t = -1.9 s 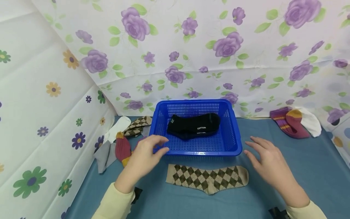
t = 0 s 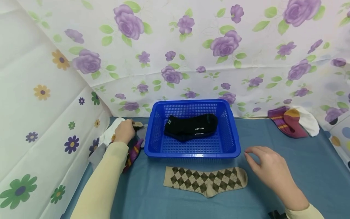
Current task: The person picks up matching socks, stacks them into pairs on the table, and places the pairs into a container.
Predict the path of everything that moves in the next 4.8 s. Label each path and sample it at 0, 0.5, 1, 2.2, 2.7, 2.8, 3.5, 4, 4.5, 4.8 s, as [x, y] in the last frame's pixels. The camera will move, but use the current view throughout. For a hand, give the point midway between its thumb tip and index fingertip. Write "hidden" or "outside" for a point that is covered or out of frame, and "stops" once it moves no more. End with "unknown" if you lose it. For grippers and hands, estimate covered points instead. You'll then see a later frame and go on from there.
beige and brown argyle sock: [136, 125] [131, 115] [163, 147] [215, 166] [218, 163] [218, 164] [218, 160] [222, 164] [229, 159] [228, 159]
left hand: [132, 125] [131, 114] [163, 129] [213, 158] [210, 158] [210, 157] [213, 148] [215, 152] [210, 158] [201, 157]
right hand: [241, 153] [237, 155] [230, 158] [215, 150] [223, 144] [221, 144] [208, 154] [214, 146] [224, 140] [232, 137]

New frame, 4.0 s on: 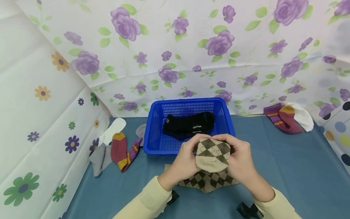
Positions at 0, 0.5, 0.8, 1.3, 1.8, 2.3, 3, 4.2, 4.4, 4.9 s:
beige and brown argyle sock: [212, 155] [218, 150] [217, 149] [217, 148] [212, 142] [203, 146] [205, 170] [204, 176] stops
left hand: [210, 147] [206, 154] [197, 153] [179, 154] [165, 139] [158, 136] [158, 162] [162, 167] [162, 169] [164, 164]
right hand: [209, 141] [219, 135] [226, 132] [235, 132] [242, 131] [240, 139] [238, 156] [233, 166] [234, 166] [234, 161]

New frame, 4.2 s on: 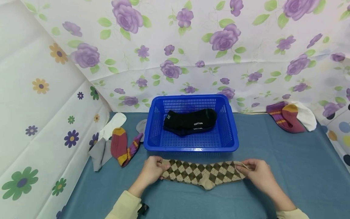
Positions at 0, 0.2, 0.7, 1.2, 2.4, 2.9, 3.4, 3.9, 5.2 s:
beige and brown argyle sock: hidden hidden hidden hidden hidden hidden [209, 181] [208, 175] [188, 118]
beige and brown argyle sock: [205, 173] [205, 174] [204, 174] [204, 174] [204, 173] [204, 174] [208, 178] [207, 171] [190, 115]
left hand: [163, 164] [163, 166] [165, 161] [173, 168] [169, 162] [170, 163] [172, 169] [170, 160] [158, 106]
right hand: [234, 164] [235, 165] [236, 159] [224, 167] [232, 161] [233, 167] [236, 170] [236, 165] [216, 111]

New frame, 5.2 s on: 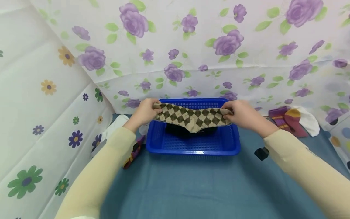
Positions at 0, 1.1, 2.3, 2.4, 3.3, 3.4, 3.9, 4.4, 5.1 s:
left hand: [161, 108] [167, 117] [171, 117] [174, 114] [188, 151] [189, 157] [193, 170] [189, 168] [189, 168]
right hand: [219, 114] [214, 114] [210, 118] [209, 117] [234, 144] [239, 146] [240, 154] [262, 128] [274, 133]

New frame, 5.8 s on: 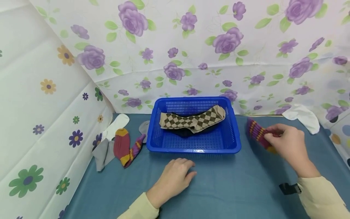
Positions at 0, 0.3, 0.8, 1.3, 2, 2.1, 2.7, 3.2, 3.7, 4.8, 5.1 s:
maroon sock with purple and yellow stripes: [261, 135] [256, 133] [226, 162] [215, 166] [218, 172] [219, 171] [213, 165] [215, 160] [218, 167] [212, 173] [211, 173]
left hand: [194, 168] [202, 168] [214, 153] [203, 157] [205, 160] [203, 160] [179, 161] [168, 159] [168, 158] [173, 162] [178, 165]
right hand: [262, 132] [258, 129] [223, 150] [210, 158] [210, 162] [210, 165] [235, 163] [249, 152] [252, 157] [239, 161] [231, 167]

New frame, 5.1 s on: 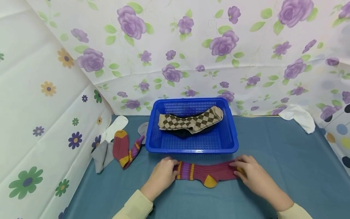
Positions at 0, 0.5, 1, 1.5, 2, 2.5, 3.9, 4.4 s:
maroon sock with purple and yellow stripes: [124, 150] [124, 150] [124, 150] [124, 150] [124, 150] [130, 141] [208, 157] [212, 154]
left hand: [177, 166] [177, 167] [173, 165] [134, 140] [137, 145] [131, 148] [204, 153] [210, 155]
right hand: [229, 167] [230, 167] [232, 166] [238, 153] [237, 155] [236, 162] [214, 154] [208, 158]

